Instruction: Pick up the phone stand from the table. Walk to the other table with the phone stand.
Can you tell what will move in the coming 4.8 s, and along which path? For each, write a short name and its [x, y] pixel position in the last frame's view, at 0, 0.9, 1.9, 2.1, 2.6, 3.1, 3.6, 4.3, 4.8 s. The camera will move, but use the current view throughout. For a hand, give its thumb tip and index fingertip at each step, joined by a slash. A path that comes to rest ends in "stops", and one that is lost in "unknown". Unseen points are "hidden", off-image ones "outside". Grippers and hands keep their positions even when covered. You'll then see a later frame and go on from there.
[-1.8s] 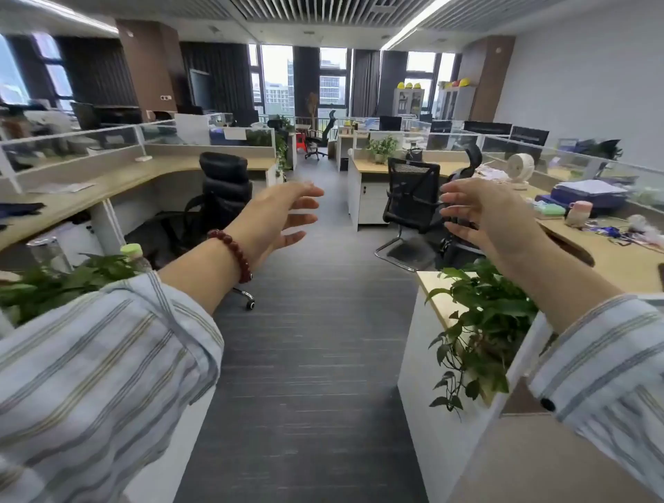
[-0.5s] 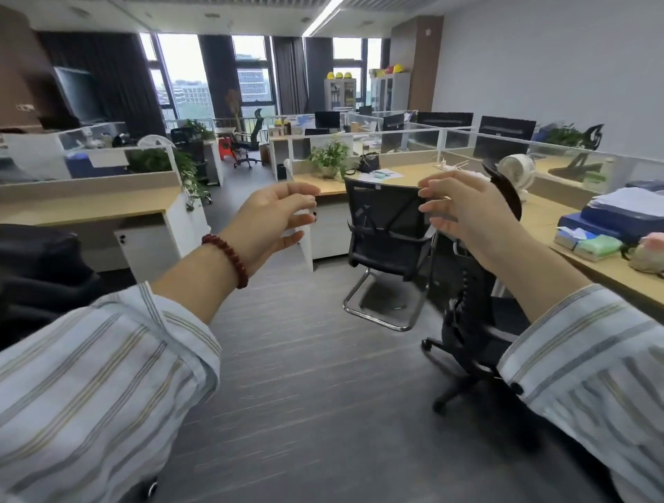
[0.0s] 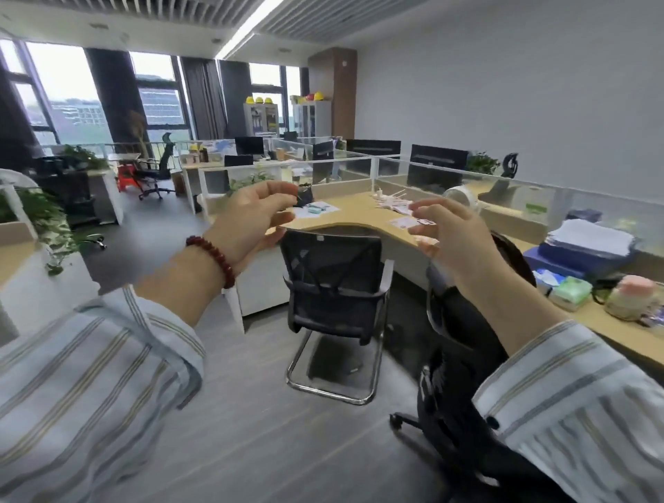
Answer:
white folding phone stand: hidden [420, 237] [420, 237] [420, 237] [420, 237] [420, 238] [423, 205] [383, 154] [282, 158]
left hand: [295, 196]/[301, 189] [378, 148]/[381, 151] [408, 170]/[410, 172] [415, 184]/[417, 181] [421, 219]/[423, 219] [421, 236]/[418, 238] [424, 204]/[422, 208] [379, 149]/[378, 156] [276, 155]/[275, 158]
right hand: [416, 211]/[407, 207] [420, 153]/[415, 151] [429, 175]/[426, 174] [431, 187]/[430, 187] [428, 223]/[426, 224] [425, 237]/[425, 238] [429, 205]/[428, 205] [387, 151]/[387, 154] [283, 151]/[282, 154]

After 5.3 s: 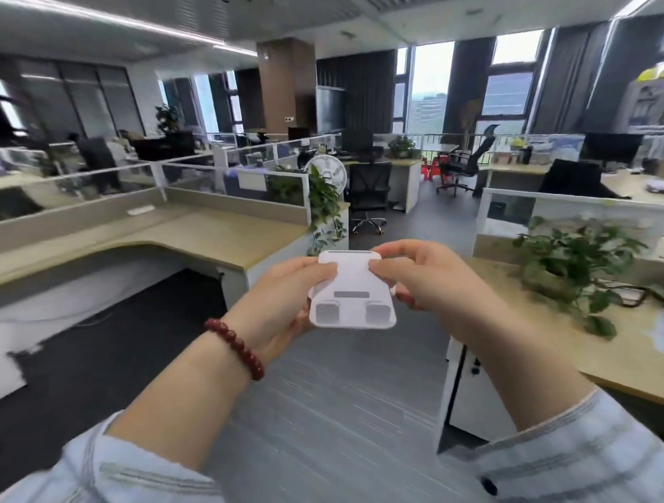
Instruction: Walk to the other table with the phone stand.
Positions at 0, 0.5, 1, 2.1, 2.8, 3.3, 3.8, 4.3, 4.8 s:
white folding phone stand: [352, 289] [335, 194] [356, 179] [434, 147] [482, 136] [499, 132] [534, 132] [571, 132] [600, 136]
left hand: [334, 271]/[345, 271] [327, 185]/[335, 183] [353, 171]/[354, 169] [432, 144]/[434, 142] [482, 135]/[484, 134] [498, 131]/[500, 130] [536, 133]/[539, 132] [573, 133]/[576, 132] [601, 137]/[604, 136]
right hand: [369, 262]/[364, 258] [338, 185]/[343, 177] [360, 174]/[361, 171] [438, 145]/[440, 144] [486, 135]/[491, 134] [503, 131]/[504, 130] [539, 132]/[543, 131] [577, 133]/[581, 132] [606, 136]/[609, 136]

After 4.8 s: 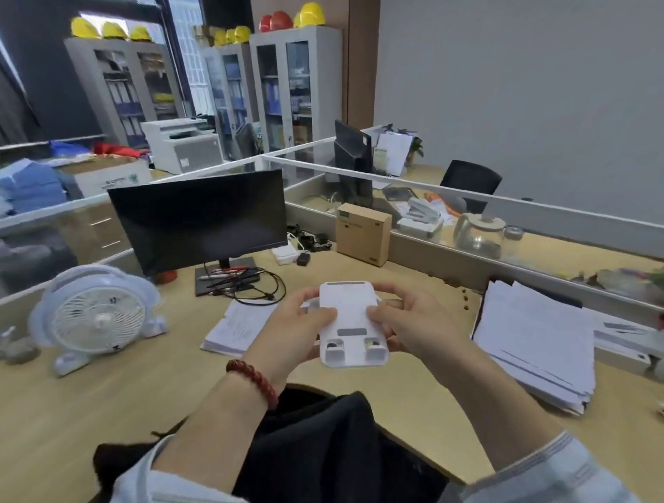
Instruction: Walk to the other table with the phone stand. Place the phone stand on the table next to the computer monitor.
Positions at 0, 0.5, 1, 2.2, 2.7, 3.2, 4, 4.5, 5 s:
white folding phone stand: [351, 323] [348, 244] [312, 244] [295, 274] [302, 272] [302, 271] [307, 275] [306, 272] [306, 262]
left hand: [330, 306]/[330, 286] [337, 235]/[336, 228] [305, 240]/[302, 235] [291, 269]/[287, 264] [296, 267]/[292, 263] [295, 271]/[287, 257] [303, 275]/[291, 257] [296, 274]/[291, 256] [299, 273]/[295, 265]
right hand: [369, 300]/[364, 279] [358, 234]/[353, 224] [321, 237]/[315, 230] [302, 269]/[299, 264] [308, 266]/[304, 260] [306, 266]/[304, 261] [299, 263]/[300, 264] [295, 264]/[300, 258] [294, 248]/[300, 243]

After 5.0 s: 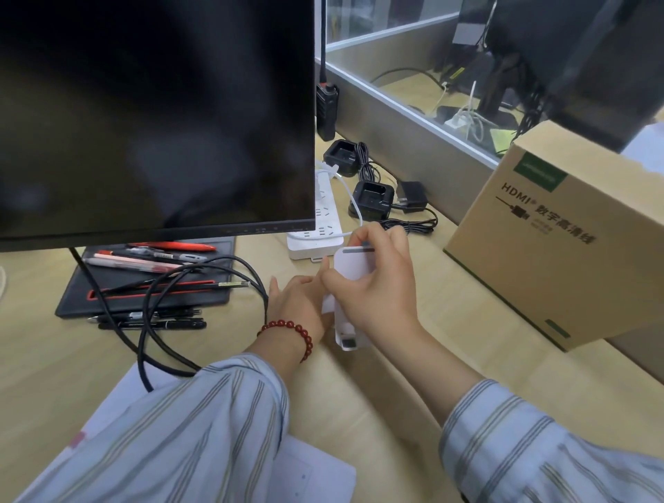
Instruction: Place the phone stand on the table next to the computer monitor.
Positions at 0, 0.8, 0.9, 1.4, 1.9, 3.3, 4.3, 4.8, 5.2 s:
white folding phone stand: [355, 296] [360, 293] [361, 294] [360, 290] [359, 308] [358, 236] [356, 238] [361, 288] [359, 282]
left hand: [331, 303]/[329, 270] [331, 299]/[340, 290] [334, 297]/[339, 290] [337, 294]/[339, 295] [337, 296]/[341, 287] [340, 305]/[343, 269] [341, 306]/[341, 272] [332, 301]/[336, 294] [335, 300]/[340, 289]
right hand: [327, 266]/[348, 252] [364, 291]/[348, 306] [365, 290]/[349, 305] [359, 280]/[350, 298] [359, 302]/[348, 307] [359, 215]/[349, 242] [360, 220]/[351, 245] [369, 286]/[360, 306] [366, 267]/[353, 281]

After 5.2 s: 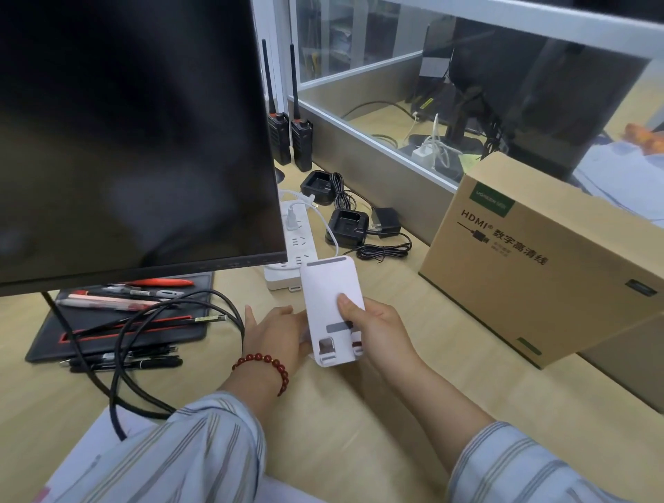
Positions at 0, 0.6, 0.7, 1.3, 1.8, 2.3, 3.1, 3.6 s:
left hand: [312, 329]/[319, 317] [311, 327]/[319, 313] [309, 327]/[317, 317] [314, 326]/[313, 315] [310, 324]/[319, 311] [311, 328]/[318, 310] [312, 327]/[317, 317] [338, 367]/[329, 299]
right hand: [337, 296]/[325, 310] [340, 298]/[324, 308] [338, 298]/[324, 309] [334, 299]/[319, 298] [339, 295]/[322, 301] [338, 294]/[323, 302] [340, 300]/[321, 303] [337, 369]/[342, 299]

